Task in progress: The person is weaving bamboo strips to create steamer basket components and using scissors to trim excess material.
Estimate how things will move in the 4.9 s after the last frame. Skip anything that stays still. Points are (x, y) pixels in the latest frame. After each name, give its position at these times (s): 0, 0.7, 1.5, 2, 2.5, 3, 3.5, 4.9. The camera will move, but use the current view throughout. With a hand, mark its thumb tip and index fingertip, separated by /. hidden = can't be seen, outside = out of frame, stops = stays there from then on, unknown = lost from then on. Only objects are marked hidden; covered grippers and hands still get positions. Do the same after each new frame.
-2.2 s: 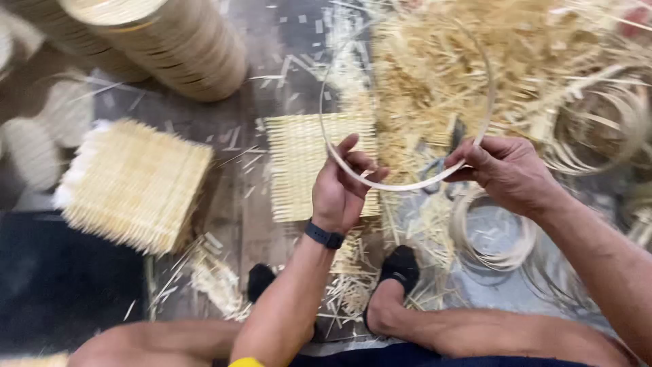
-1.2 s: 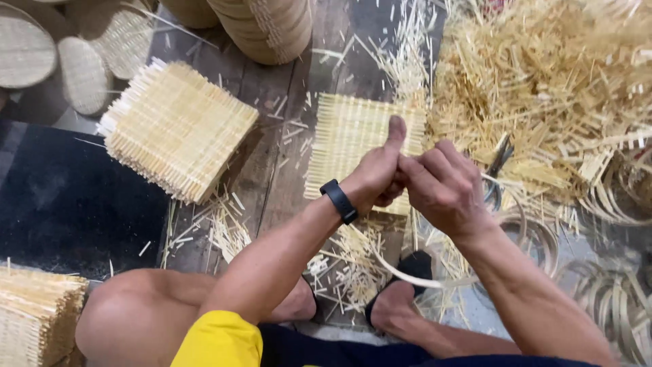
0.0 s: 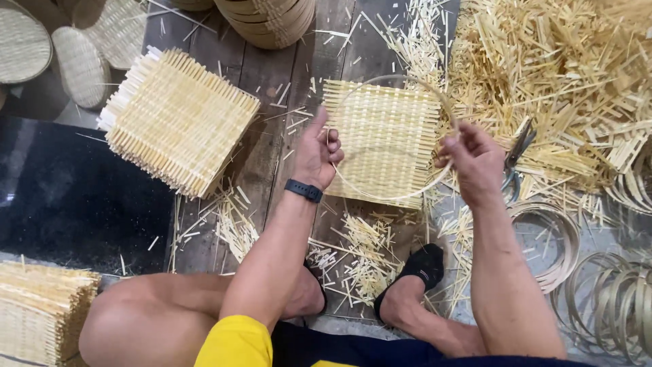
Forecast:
thin bamboo hoop: (392, 138) (370, 152) (372, 154) (372, 162) (368, 168) (361, 173) (370, 157) (372, 177)
woven bamboo mat: (381, 144) (381, 144) (381, 144) (371, 146) (368, 165) (364, 171) (380, 159) (382, 173)
round wooden mold with block base: hidden hidden hidden hidden hidden hidden (369, 151) (372, 175)
large metal scissors: (512, 163) (512, 163) (512, 163) (512, 163) (512, 163) (512, 163) (512, 163) (486, 185)
left hand: (319, 109)/(329, 119) (325, 149)/(319, 143) (327, 151)/(324, 144) (358, 120)/(358, 108) (365, 122)/(364, 128) (363, 129)/(354, 122) (354, 198)/(360, 193) (372, 193)/(390, 155)
right hand: (451, 135)/(450, 125) (417, 147)/(421, 144) (418, 141)/(422, 142) (348, 192)/(363, 157) (382, 134)/(382, 118) (438, 136)/(433, 130) (449, 216)/(451, 215) (446, 201)/(447, 207)

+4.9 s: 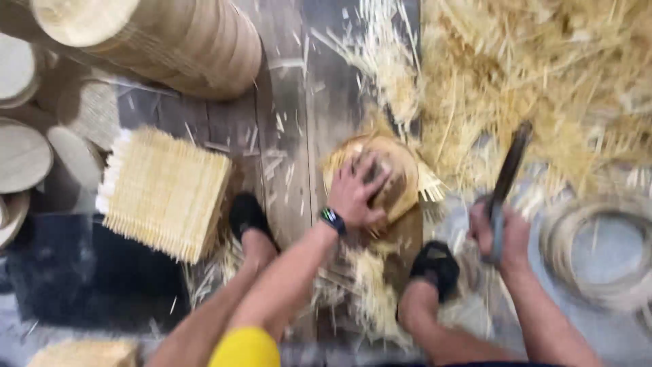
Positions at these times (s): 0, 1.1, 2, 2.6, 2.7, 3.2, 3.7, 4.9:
large metal scissors: (504, 189) (446, 196) (441, 163) (445, 158) (444, 162) (439, 166) (441, 165) (442, 161)
left hand: (380, 199)/(389, 155) (407, 183)/(368, 139) (394, 209)/(401, 150) (375, 210)/(392, 153) (374, 210)/(393, 153) (372, 216)/(405, 165) (396, 213)/(397, 168) (370, 209)/(400, 163)
right hand: (469, 201)/(474, 205) (444, 213)/(468, 197) (452, 181)/(471, 175) (446, 175)/(475, 161) (447, 185)/(476, 167) (442, 180)/(465, 167) (450, 171)/(460, 164) (458, 171)/(466, 165)

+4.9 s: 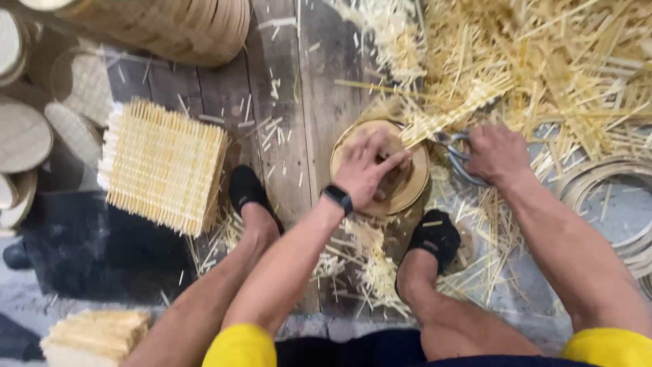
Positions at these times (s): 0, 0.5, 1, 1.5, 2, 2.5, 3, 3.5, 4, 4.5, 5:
thin bamboo hoop: (380, 168) (379, 168) (383, 173) (378, 175) (378, 181) (382, 177) (377, 174) (379, 169) (335, 26) hidden hidden
woven bamboo mat: (380, 168) (379, 168) (383, 173) (378, 175) (378, 181) (382, 177) (377, 174) (375, 167) (335, 26) hidden hidden
round wooden mold with block base: (383, 168) (383, 168) (386, 176) (378, 175) (378, 181) (383, 175) (379, 173) (401, 179) (449, 195) (380, 167) (372, 159)
large metal scissors: (450, 145) (458, 152) (442, 152) (524, 132) stops
left hand: (378, 196)/(407, 148) (376, 188)/(386, 141) (376, 200)/(407, 155) (374, 132)/(368, 123) (360, 128)/(348, 116) (340, 167)/(335, 163) (343, 186)/(342, 187) (333, 160)/(346, 158) (301, 99)/(306, 95) (323, 162)/(319, 152) (197, 165)/(201, 175)
right hand: (470, 153)/(479, 146) (461, 160)/(481, 140) (451, 158)/(477, 161) (463, 166)/(487, 149) (419, 185)/(429, 180) (430, 184)/(427, 185) (410, 194)/(414, 187) (399, 185)/(423, 163) (467, 200)/(466, 178) (418, 182)/(417, 174) (426, 174)/(433, 162)

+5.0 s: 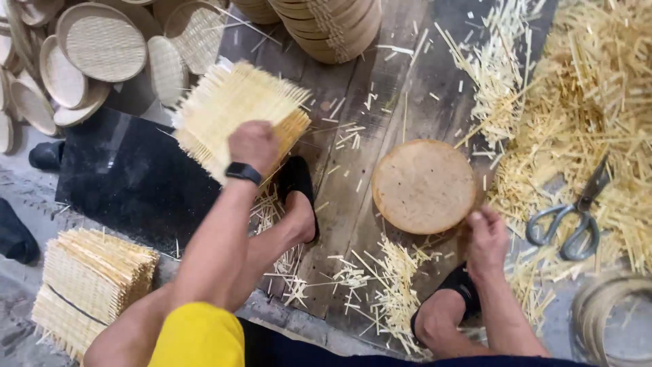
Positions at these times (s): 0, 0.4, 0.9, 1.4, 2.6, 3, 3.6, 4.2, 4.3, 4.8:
woven bamboo mat: (240, 120) (433, 185) (421, 179) (435, 174) stops
thin bamboo hoop: hidden hidden hidden outside (479, 266) (489, 145) (442, 136) (429, 178) (427, 178) (432, 175)
left hand: (269, 132)/(269, 143) (411, 243)/(423, 229) (378, 177)/(371, 174) (387, 155)/(357, 128) (449, 149)/(445, 198) (395, 129)/(415, 136) (371, 115)/(375, 132) (379, 163)/(377, 153) (379, 163)/(379, 153) (381, 161)/(384, 149)
right hand: (473, 215)/(477, 208) (467, 204)/(471, 196) (540, 220)/(556, 219) outside/(651, 342) (453, 195)/(464, 204) (589, 161)/(558, 156) (531, 161)/(527, 138) (479, 186)/(487, 178) (477, 186)/(485, 178) (482, 190)/(492, 188)

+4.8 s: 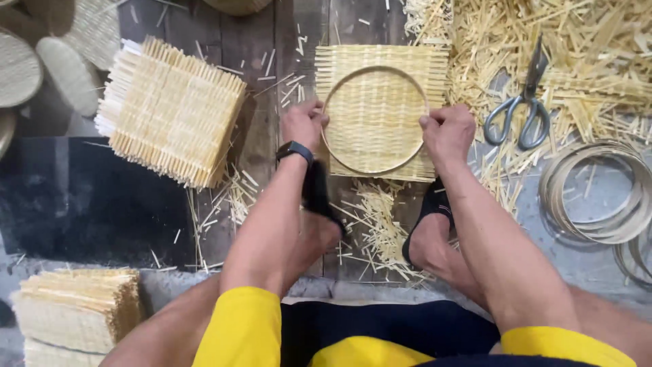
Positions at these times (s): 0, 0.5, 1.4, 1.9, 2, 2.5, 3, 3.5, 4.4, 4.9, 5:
round wooden mold with block base: hidden hidden hidden hidden hidden (373, 117) (401, 103) (378, 116) (392, 137) stops
large metal scissors: (526, 99) (526, 99) (526, 99) (526, 99) (526, 99) (504, 114) (528, 131) (448, 138) (445, 141) (441, 132) (442, 139)
woven bamboo mat: (380, 112) (380, 112) (368, 125) (367, 134) (364, 118) (382, 119) (408, 104) (383, 115) (392, 136) stops
thin bamboo hoop: (375, 120) (373, 128) (368, 127) (366, 135) (364, 119) (377, 120) (402, 106) (379, 117) (389, 138) stops
left hand: (322, 119)/(322, 107) (325, 125)/(321, 122) (365, 74)/(365, 82) (359, 70)/(352, 74) (369, 80)/(358, 80) (369, 163)/(384, 146) (410, 138)/(399, 71) (392, 140)/(374, 90) (412, 151)/(385, 105) (399, 171)/(416, 124) (404, 177)/(419, 114)
right hand: (425, 122)/(434, 117) (423, 124)/(428, 121) (383, 82)/(380, 78) (425, 92)/(419, 79) (494, 72)/(501, 79) (481, 141)/(515, 132) (497, 152)/(501, 159) (425, 142)/(428, 156) (459, 162)/(474, 152) (449, 147)/(470, 133) (456, 148)/(468, 141)

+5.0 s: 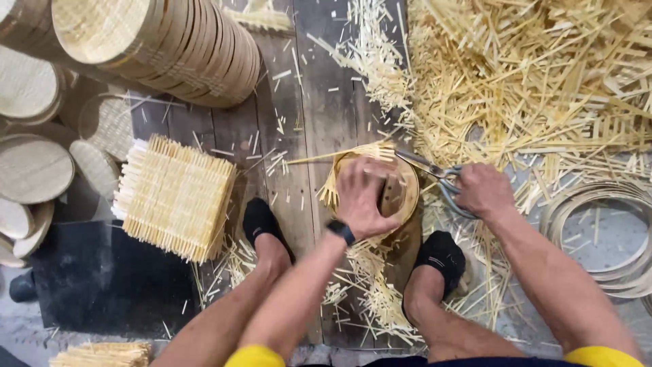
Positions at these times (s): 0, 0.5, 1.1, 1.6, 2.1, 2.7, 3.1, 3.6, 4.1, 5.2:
large metal scissors: (440, 174) (444, 165) (442, 173) (443, 172) (439, 167) (431, 172) (430, 171) (505, 145) (499, 145) (499, 145)
woven bamboo mat: (373, 189) (378, 180) (373, 189) (378, 187) (375, 187) (380, 195) (376, 196) (371, 195) (381, 202) (375, 190)
thin bamboo hoop: (375, 190) (378, 182) (373, 189) (378, 187) (375, 187) (380, 195) (376, 196) (371, 195) (381, 202) (375, 190)
left hand: (394, 222)/(397, 162) (387, 210)/(368, 158) (388, 222)/(385, 153) (376, 216)/(396, 170) (366, 212)/(404, 190) (380, 221)/(378, 165) (366, 227)/(391, 173) (362, 152)/(351, 142) (387, 155)/(376, 161) (343, 208)/(348, 212)
right hand: (455, 183)/(467, 175) (453, 181)/(470, 170) (464, 181)/(474, 169) (442, 184)/(471, 173) (449, 177)/(466, 172) (443, 184)/(468, 166) (448, 186)/(468, 163) (489, 186)/(533, 162) (418, 195)/(422, 199) (410, 211)/(414, 211)

